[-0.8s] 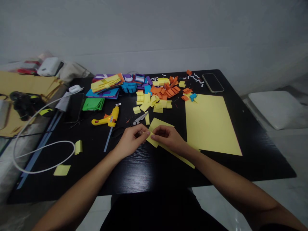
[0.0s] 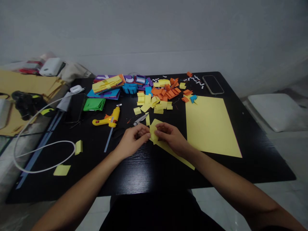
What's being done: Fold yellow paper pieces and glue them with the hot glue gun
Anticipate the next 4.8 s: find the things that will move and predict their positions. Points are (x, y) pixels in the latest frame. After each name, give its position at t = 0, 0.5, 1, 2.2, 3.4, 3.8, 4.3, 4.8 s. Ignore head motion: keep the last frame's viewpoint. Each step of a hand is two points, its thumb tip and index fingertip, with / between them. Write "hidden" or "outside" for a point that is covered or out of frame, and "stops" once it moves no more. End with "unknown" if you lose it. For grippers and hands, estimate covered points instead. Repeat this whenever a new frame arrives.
left hand: (152, 134)/(151, 134) (152, 133)/(153, 131) (152, 135)/(150, 133) (151, 130)/(150, 127) (152, 132)/(145, 132) (153, 132)/(148, 125) stops
right hand: (154, 133)/(154, 129) (153, 134)/(155, 132) (152, 134)/(155, 131) (151, 139)/(152, 132) (153, 135)/(159, 131) stops

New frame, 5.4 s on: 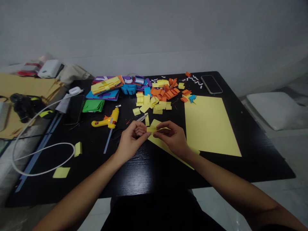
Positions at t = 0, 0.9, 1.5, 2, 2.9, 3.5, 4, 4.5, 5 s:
left hand: (151, 133)/(146, 129) (149, 134)/(150, 135) (151, 135)/(146, 131) (153, 135)/(148, 128) (152, 132)/(152, 133) (152, 137)/(150, 132) (152, 134)/(149, 130) (152, 132)/(150, 131) (151, 133)/(151, 134)
right hand: (153, 134)/(158, 128) (154, 135)/(155, 135) (152, 135)/(156, 134) (153, 135)/(161, 130) (152, 134)/(152, 135) (152, 138)/(153, 132) (153, 136)/(155, 134) (154, 134)/(155, 131) (151, 137)/(155, 134)

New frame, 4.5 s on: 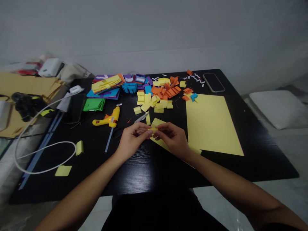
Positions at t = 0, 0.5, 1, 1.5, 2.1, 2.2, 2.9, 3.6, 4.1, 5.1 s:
left hand: (153, 131)/(151, 130) (152, 132)/(152, 133) (154, 133)/(154, 130) (152, 134)/(153, 128) (152, 133)/(151, 126) (152, 133)/(151, 126) (152, 132)/(150, 128) (152, 132)/(151, 134) (153, 133)/(150, 136) (154, 135)/(150, 138)
right hand: (155, 133)/(156, 130) (152, 136)/(156, 133) (152, 135)/(155, 132) (151, 137)/(152, 131) (152, 135)/(150, 130) (152, 135)/(150, 129) (152, 132)/(153, 127) (151, 137)/(154, 131) (153, 135)/(156, 128) (153, 133)/(156, 127)

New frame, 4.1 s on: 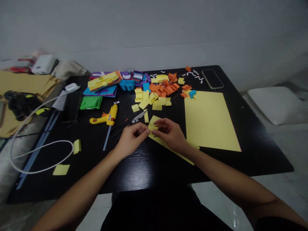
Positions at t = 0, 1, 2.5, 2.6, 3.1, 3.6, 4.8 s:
yellow hot glue gun: (108, 117) (108, 117) (108, 117) (108, 117) (110, 117) (115, 118) (122, 120)
left hand: (151, 131)/(149, 133) (153, 132)/(149, 136) (154, 134)/(150, 139) (145, 128)/(147, 127) (103, 124)/(107, 114) (118, 123)/(117, 116) (126, 125)/(126, 129)
right hand: (151, 133)/(155, 125) (151, 131)/(154, 124) (153, 126)/(153, 130) (155, 124)/(154, 124) (156, 124)/(158, 124) (154, 126)/(158, 124) (151, 136)/(146, 123)

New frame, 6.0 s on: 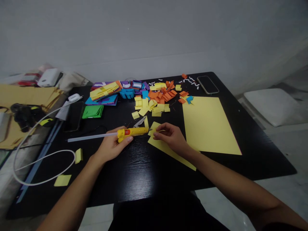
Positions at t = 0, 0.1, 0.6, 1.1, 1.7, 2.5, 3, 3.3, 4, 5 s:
small yellow paper piece: (154, 132) (154, 132) (154, 130) (154, 130) (154, 129) (157, 134) (153, 139) (152, 139) (150, 135) (151, 139)
yellow hot glue gun: (129, 133) (129, 133) (130, 134) (132, 135) (129, 136) (118, 121) (115, 126) stops
left hand: (132, 137)/(129, 141) (133, 137)/(129, 141) (133, 138)/(129, 141) (135, 139)/(131, 142) (132, 139)/(129, 142) (117, 128)/(117, 120) (137, 135)/(138, 132) (150, 140)/(148, 145) stops
right hand: (153, 134)/(158, 131) (153, 135)/(157, 131) (154, 133)/(157, 130) (155, 131)/(157, 128) (156, 130)/(158, 127) (152, 138)/(158, 131) (148, 147)/(153, 137) (148, 147)/(153, 137) (152, 138)/(158, 129) (150, 139)/(154, 136)

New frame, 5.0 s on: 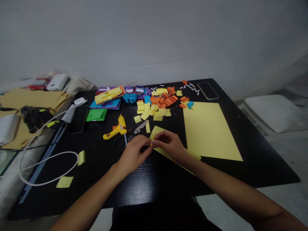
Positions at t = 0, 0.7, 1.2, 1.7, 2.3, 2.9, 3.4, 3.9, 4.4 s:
small yellow paper piece: (153, 142) (158, 141) (156, 138) (155, 137) (157, 133) (157, 133) (158, 136) (155, 142) (153, 142)
yellow hot glue gun: (118, 129) (119, 128) (132, 136) (134, 138) (135, 140) (134, 138) (121, 127) stops
left hand: (153, 145)/(151, 149) (116, 133)/(116, 126) (134, 141)/(131, 143) (137, 142)/(132, 146) (138, 143)/(131, 149) (136, 143)/(133, 143) (116, 132)/(117, 124) (154, 143)/(152, 146) (152, 143)/(150, 147)
right hand: (151, 143)/(155, 140) (155, 138)/(158, 140) (155, 137)/(158, 135) (155, 137)/(158, 135) (158, 133)/(161, 132) (159, 132)/(161, 131) (154, 139)/(160, 134) (149, 148)/(158, 139) (149, 147)/(153, 142)

